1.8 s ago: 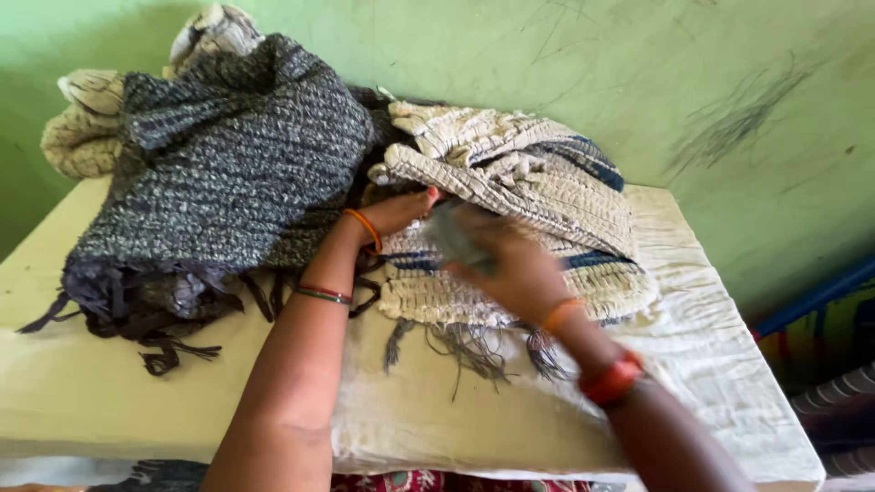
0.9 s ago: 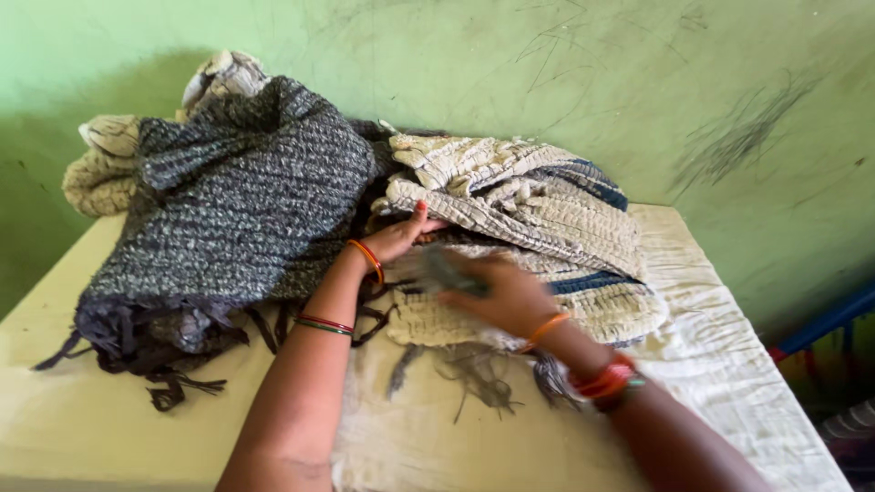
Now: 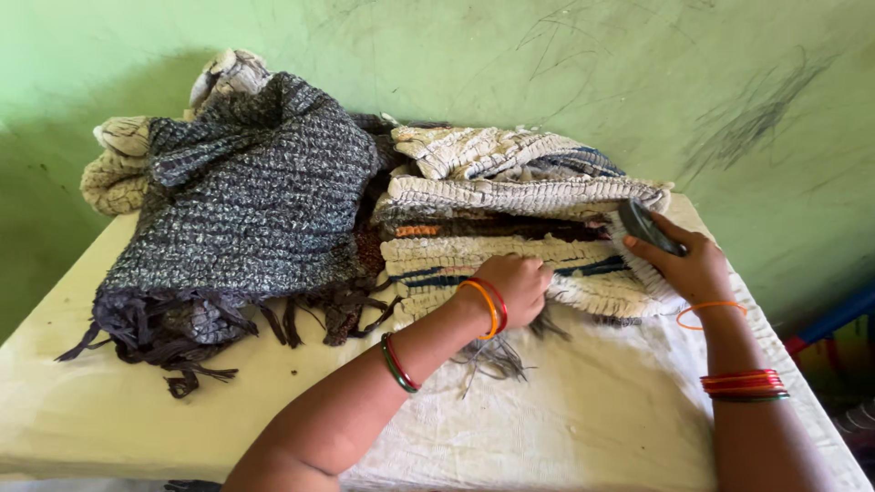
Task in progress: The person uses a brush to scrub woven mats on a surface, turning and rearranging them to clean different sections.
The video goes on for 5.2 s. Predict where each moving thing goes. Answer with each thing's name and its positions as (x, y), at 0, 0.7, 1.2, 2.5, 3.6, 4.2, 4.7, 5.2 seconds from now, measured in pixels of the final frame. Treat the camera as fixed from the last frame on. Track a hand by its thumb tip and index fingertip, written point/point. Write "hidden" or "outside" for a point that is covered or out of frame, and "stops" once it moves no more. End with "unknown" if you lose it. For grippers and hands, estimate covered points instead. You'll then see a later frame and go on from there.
grey scrub brush: (648, 230) (506, 273) (483, 248) (659, 216) (556, 237) (688, 199) (584, 225) (625, 205)
cream woven mat with blue stripes: (522, 228) (512, 291) (511, 282) (519, 275) (510, 272) (527, 283) stops
left hand: (544, 295)/(538, 288) (477, 242)/(480, 225) (441, 222)/(419, 211) (440, 224)/(423, 210) (435, 223)/(419, 210) (501, 316)/(508, 294) (545, 329)/(548, 311) (501, 295)/(480, 235)
right hand: (631, 245)/(650, 216) (520, 308)/(537, 261) (478, 285)/(501, 247) (630, 235)/(667, 199) (546, 266)/(572, 237) (652, 222)/(708, 186) (575, 260)/(602, 228) (602, 228)/(630, 199)

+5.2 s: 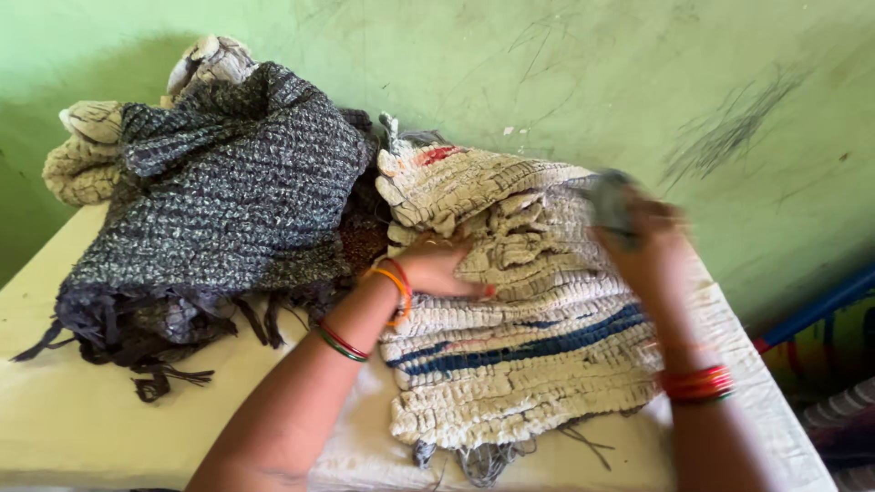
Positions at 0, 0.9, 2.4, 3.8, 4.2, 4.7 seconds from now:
grey scrub brush: (614, 208) (465, 260) (618, 213) (637, 211) (586, 197) (678, 188)
cream woven mat with blue stripes: (517, 290) (519, 287) (511, 283) (524, 266) (519, 299) (534, 295)
left hand: (489, 296)/(469, 235) (436, 314)/(413, 233) (443, 304)/(414, 226) (482, 128)/(477, 120) (521, 306)/(536, 243) (515, 228)/(485, 228)
right hand: (591, 230)/(618, 202) (475, 297)/(484, 251) (599, 221)/(628, 204) (618, 224)/(650, 207) (575, 234)/(598, 195) (648, 203)/(683, 182)

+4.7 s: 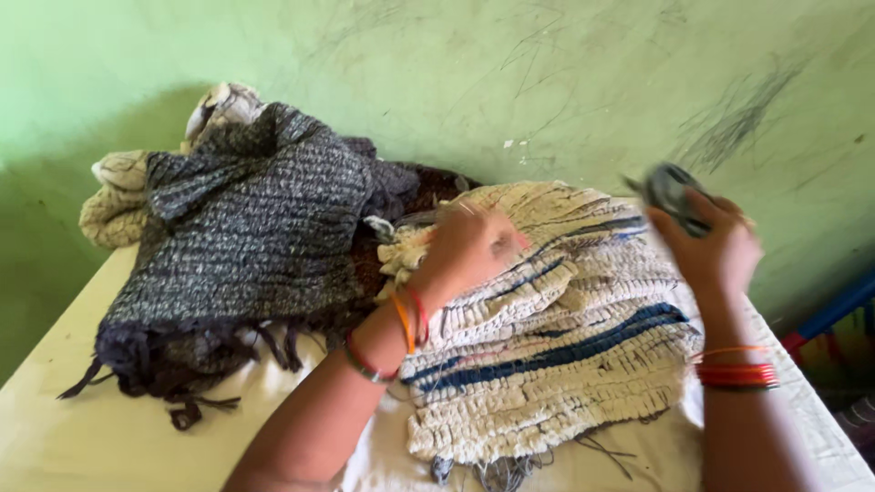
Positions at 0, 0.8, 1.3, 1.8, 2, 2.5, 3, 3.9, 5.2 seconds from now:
grey scrub brush: (675, 198) (453, 209) (655, 196) (664, 212) (665, 192) (641, 208) (572, 207) (589, 204) (662, 206)
cream woven mat with blue stripes: (541, 312) (534, 313) (543, 310) (537, 311) (535, 309) (531, 309) (520, 308) (500, 297) (512, 298)
left hand: (517, 247)/(489, 249) (504, 256)/(474, 260) (506, 255)/(466, 295) (507, 255)/(470, 272) (517, 286)/(488, 234) (504, 278)/(482, 251) (463, 278)/(455, 267) (451, 175)/(452, 146) (481, 285)/(485, 275)
right hand: (648, 215)/(681, 192) (458, 240)/(470, 207) (632, 209)/(665, 196) (645, 224)/(671, 218) (642, 208)/(674, 195) (624, 222)/(649, 205) (562, 235)/(581, 204) (573, 237)/(595, 197) (642, 219)/(672, 205)

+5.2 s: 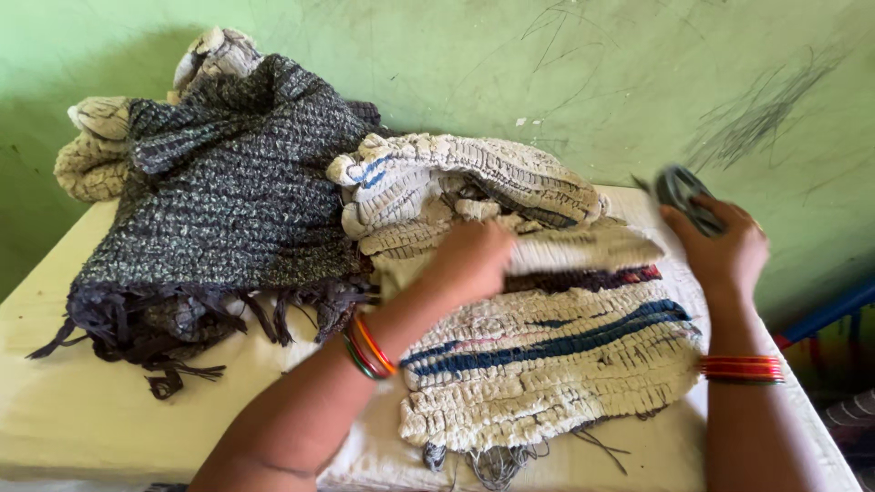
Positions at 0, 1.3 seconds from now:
grey scrub brush: (688, 201) (566, 262)
cream woven mat with blue stripes: (522, 287) (490, 264)
left hand: (491, 271)/(496, 261) (432, 181)/(420, 176)
right hand: (665, 213)/(698, 200) (568, 290)/(576, 262)

